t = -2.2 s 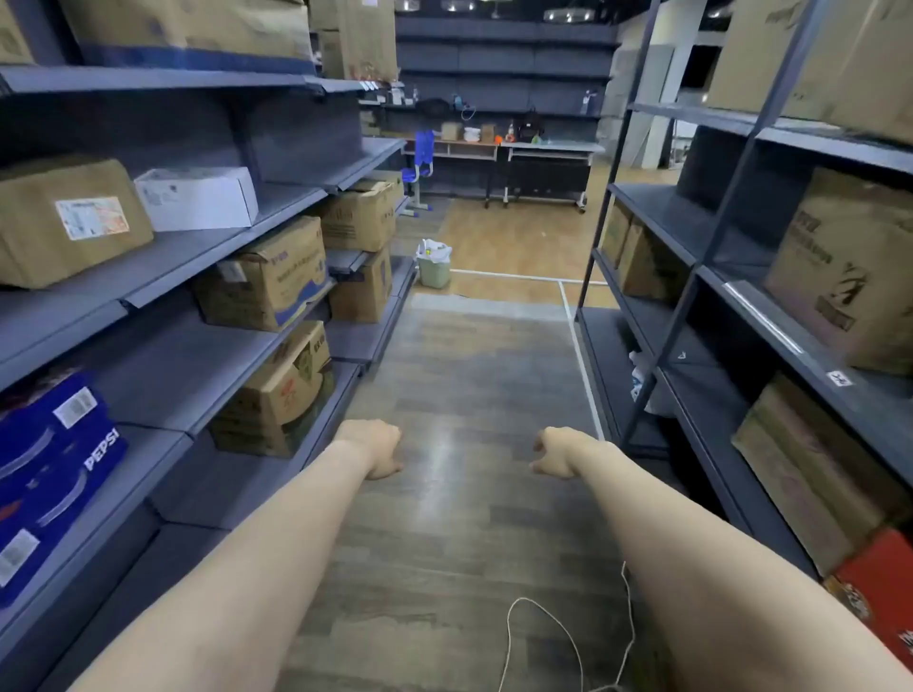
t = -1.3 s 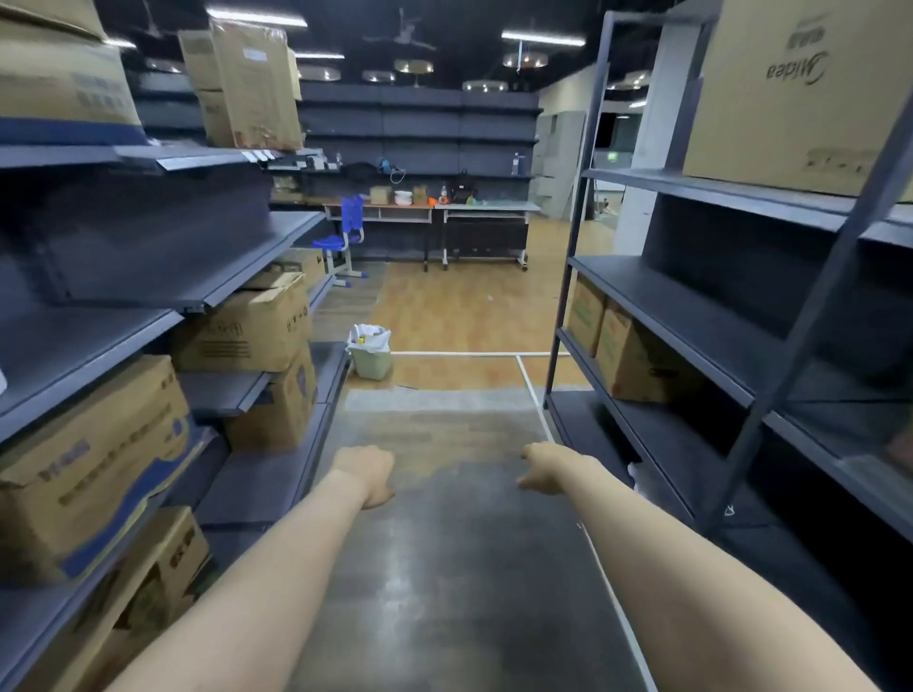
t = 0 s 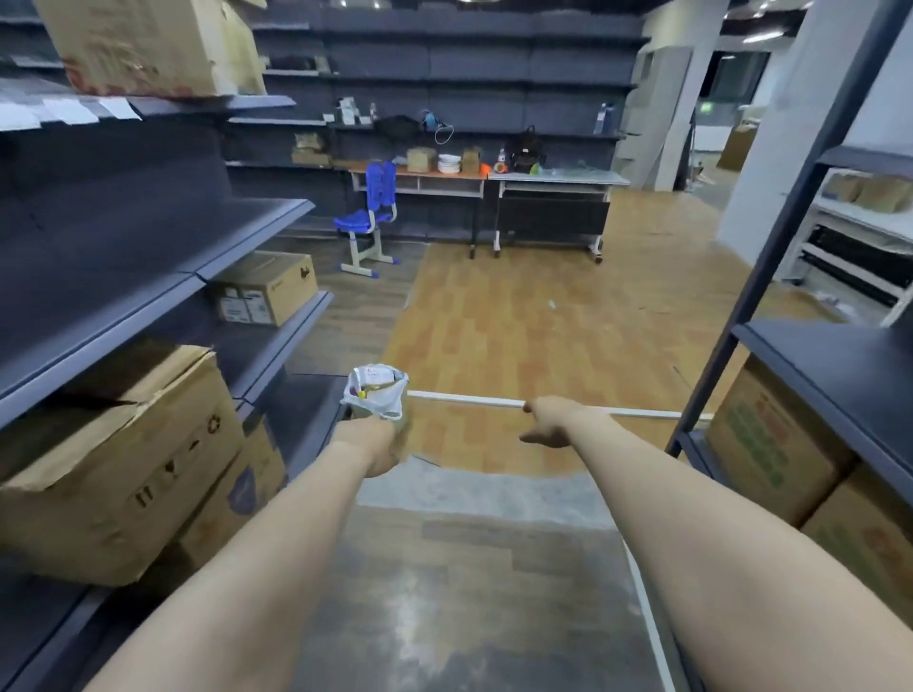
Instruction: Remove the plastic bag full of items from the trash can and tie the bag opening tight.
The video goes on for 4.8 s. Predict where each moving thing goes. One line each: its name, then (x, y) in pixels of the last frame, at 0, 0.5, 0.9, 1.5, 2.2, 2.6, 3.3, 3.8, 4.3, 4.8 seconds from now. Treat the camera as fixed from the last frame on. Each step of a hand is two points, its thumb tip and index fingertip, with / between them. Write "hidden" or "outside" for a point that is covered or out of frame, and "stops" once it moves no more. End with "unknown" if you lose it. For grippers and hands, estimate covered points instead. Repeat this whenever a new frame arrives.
left hand: (397, 449)/(391, 429) (401, 351)/(395, 350) (395, 299)/(385, 301) (403, 280)/(392, 284) (371, 293)/(361, 298) (382, 310)/(370, 316) (391, 371)/(381, 375) (394, 387)/(375, 397) (398, 397)/(389, 403) (397, 412)/(397, 404)
right hand: (521, 436)/(527, 413) (480, 330)/(482, 323) (453, 287)/(452, 279) (433, 259)/(425, 256) (397, 278)/(388, 282) (407, 300)/(397, 305) (400, 353)/(389, 355) (395, 365)/(378, 363) (390, 364)/(377, 359) (382, 378)/(369, 367)

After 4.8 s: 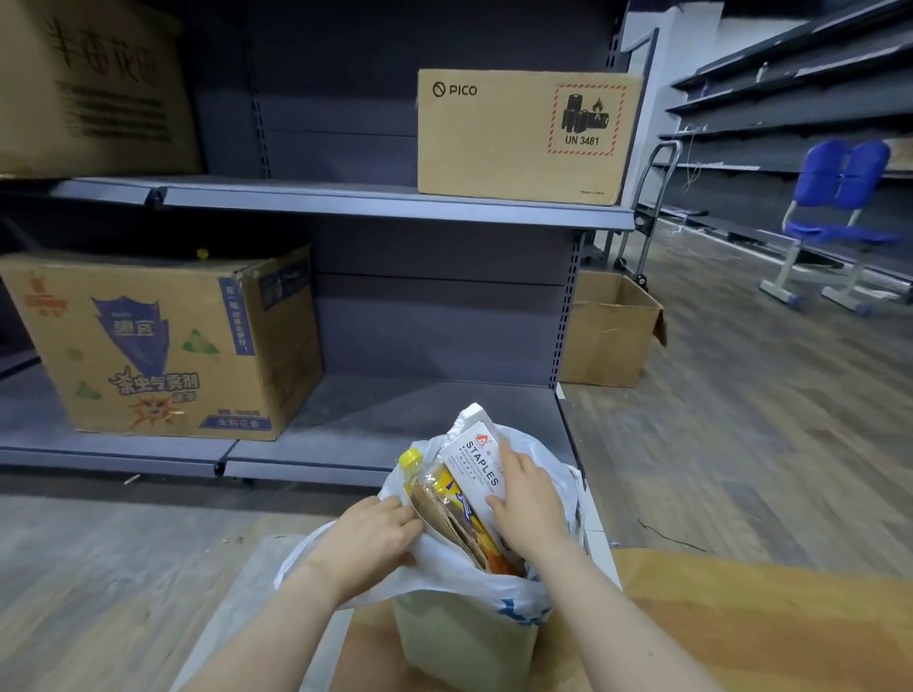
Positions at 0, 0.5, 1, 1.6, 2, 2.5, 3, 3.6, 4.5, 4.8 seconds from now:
white plastic bag full of trash: (468, 517) (463, 519) (457, 527) (463, 533) (474, 547) (467, 539) (468, 539) (474, 530) (445, 544) (441, 541)
left hand: (378, 592)/(390, 572) (332, 581)/(352, 576) (330, 529)/(348, 478) (381, 548)/(349, 555) (381, 517)/(382, 481) (358, 516)/(342, 534) (374, 523)/(353, 569) (371, 518)/(351, 560) (336, 505)/(341, 548) (339, 490)/(344, 525)
right hand: (490, 490)/(501, 431) (497, 517)/(499, 461) (569, 481)/(570, 446) (560, 515)/(556, 504) (566, 541)/(576, 530) (584, 528)/(586, 552) (586, 538)/(597, 552) (597, 439)/(597, 450) (417, 428)/(413, 434) (352, 457)/(388, 441)

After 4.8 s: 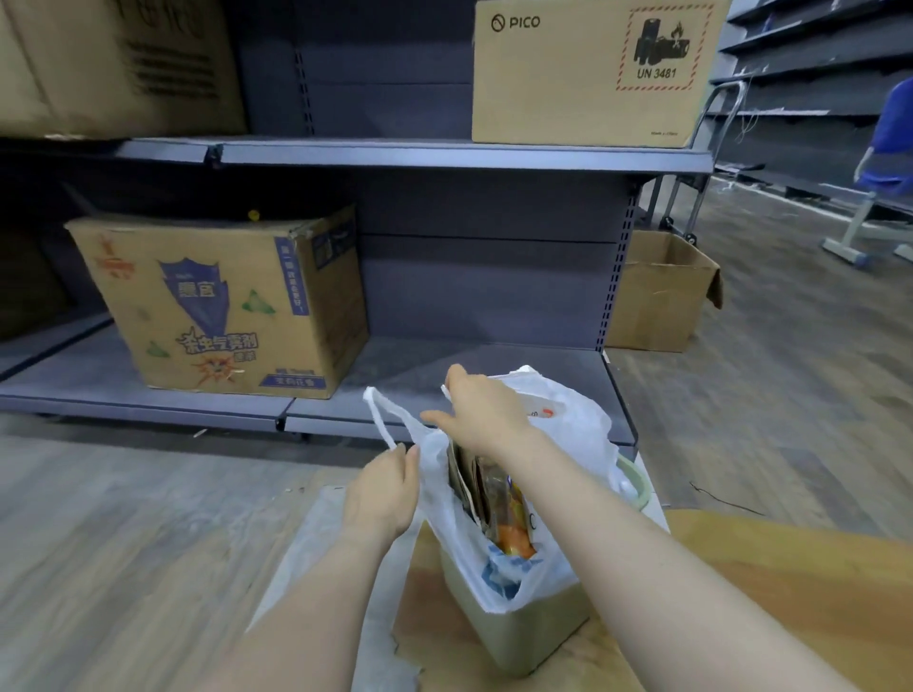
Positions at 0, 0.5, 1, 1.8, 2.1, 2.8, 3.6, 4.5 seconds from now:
white plastic bag full of trash: (506, 492) (518, 486) (530, 483) (543, 481) (533, 466) (536, 473) (541, 467) (533, 484)
left hand: (408, 441)/(413, 474) (455, 440)/(454, 395) (483, 455)/(436, 390) (483, 511)/(463, 481) (472, 507)/(449, 485) (522, 384)/(451, 346) (512, 372)/(476, 409) (479, 385)/(468, 397)
right hand: (423, 409)/(455, 394) (437, 363)/(451, 372) (485, 344)/(524, 350) (496, 303)/(534, 320) (494, 277)/(538, 295) (473, 314)/(523, 313) (508, 329)/(528, 294) (521, 366)/(524, 385)

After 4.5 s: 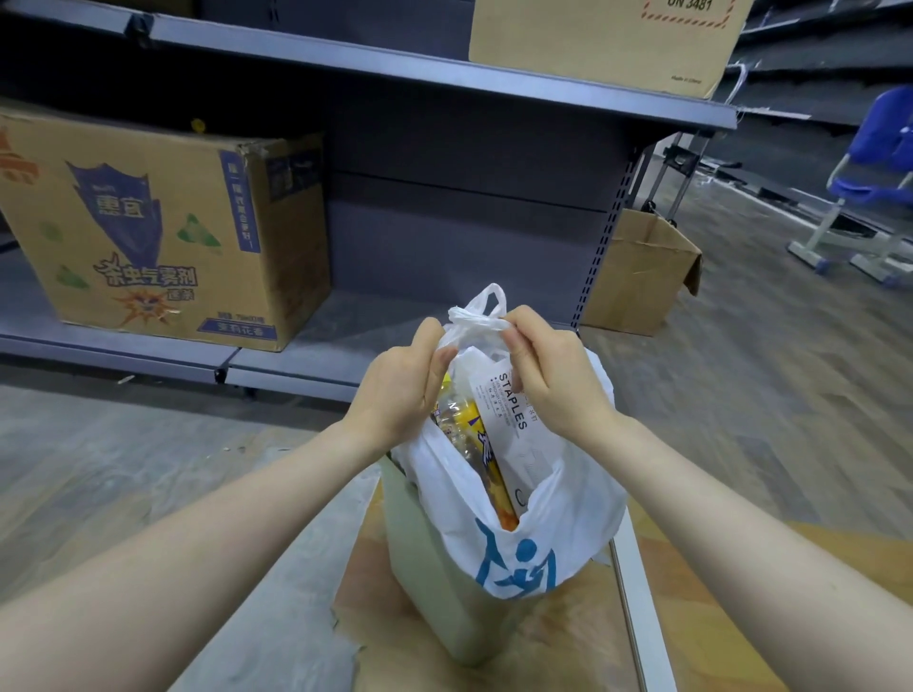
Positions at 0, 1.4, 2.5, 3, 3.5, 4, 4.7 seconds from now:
white plastic bag full of trash: (506, 459) (494, 481) (491, 478) (499, 472) (494, 467) (496, 476) (492, 475)
left hand: (456, 338)/(438, 355) (476, 396)/(456, 385) (426, 362)/(465, 337) (413, 318)/(412, 335) (365, 322)/(383, 332) (340, 377)/(354, 391) (354, 416)/(330, 416)
right hand: (505, 322)/(506, 346) (467, 359)/(462, 386) (487, 359)/(485, 379) (480, 337)/(485, 355) (528, 367)/(538, 373) (588, 418)/(586, 411) (594, 420)/(604, 425)

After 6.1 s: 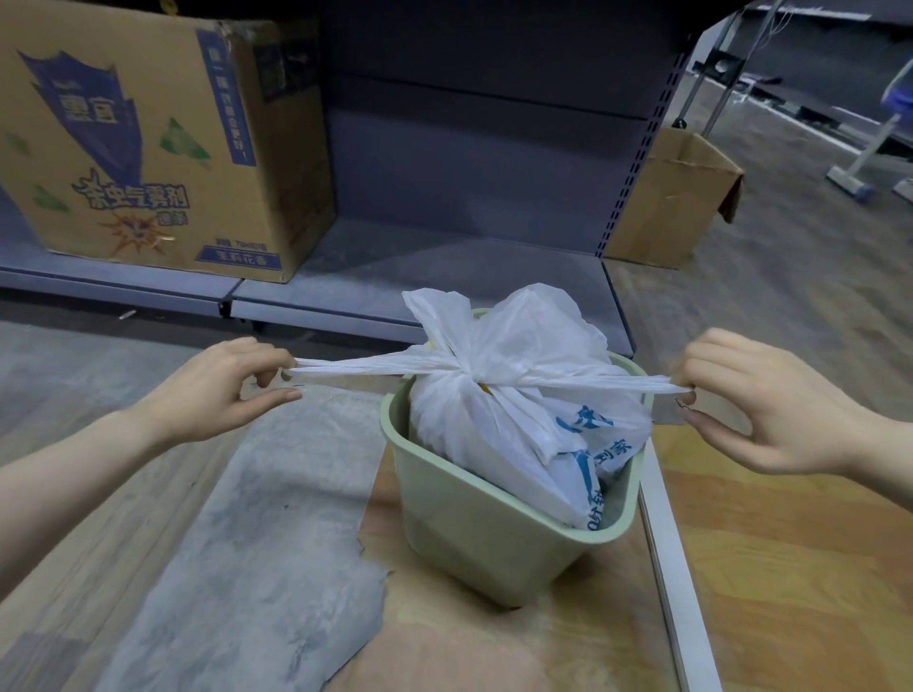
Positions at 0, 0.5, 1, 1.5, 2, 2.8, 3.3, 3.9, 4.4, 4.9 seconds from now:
white plastic bag full of trash: (522, 402) (521, 407) (525, 407) (527, 403) (527, 408) (508, 413) (519, 419) (511, 423) (507, 420) (501, 416)
left hand: (301, 392)/(291, 380) (296, 390)/(286, 392) (287, 382)/(267, 390) (273, 377)/(255, 389) (309, 400)/(297, 399) (413, 372)/(371, 381) (465, 353)/(469, 372) (457, 341)/(469, 330) (449, 330)/(469, 330) (453, 325)/(459, 347)
right hand: (686, 404)/(690, 403) (668, 406)/(681, 409) (674, 384)/(693, 399) (689, 394)/(714, 409) (653, 407)/(680, 427) (544, 392)/(582, 394) (555, 363)/(563, 381) (498, 319)/(480, 344) (482, 345)/(472, 326) (474, 357)/(468, 368)

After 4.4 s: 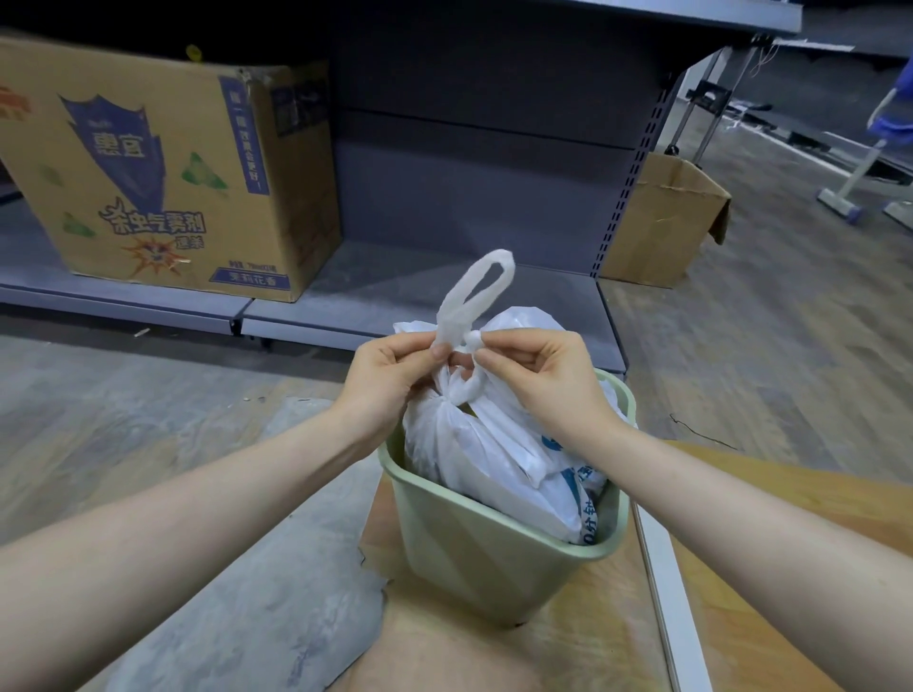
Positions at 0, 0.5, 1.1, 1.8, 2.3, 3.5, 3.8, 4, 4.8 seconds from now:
left hand: (447, 345)/(465, 345) (451, 341)/(456, 361) (455, 347)/(461, 365) (461, 370)/(460, 376) (472, 371)/(465, 380) (471, 371)/(446, 351) (458, 379)/(485, 361) (462, 378)/(488, 368) (425, 358)/(420, 372)
right hand: (477, 358)/(467, 341) (469, 369)/(463, 379) (490, 424)/(482, 443) (488, 358)/(503, 369) (482, 401)/(467, 363) (468, 390)/(476, 387) (463, 366)/(480, 373) (463, 364)/(483, 375) (538, 385)/(536, 413)

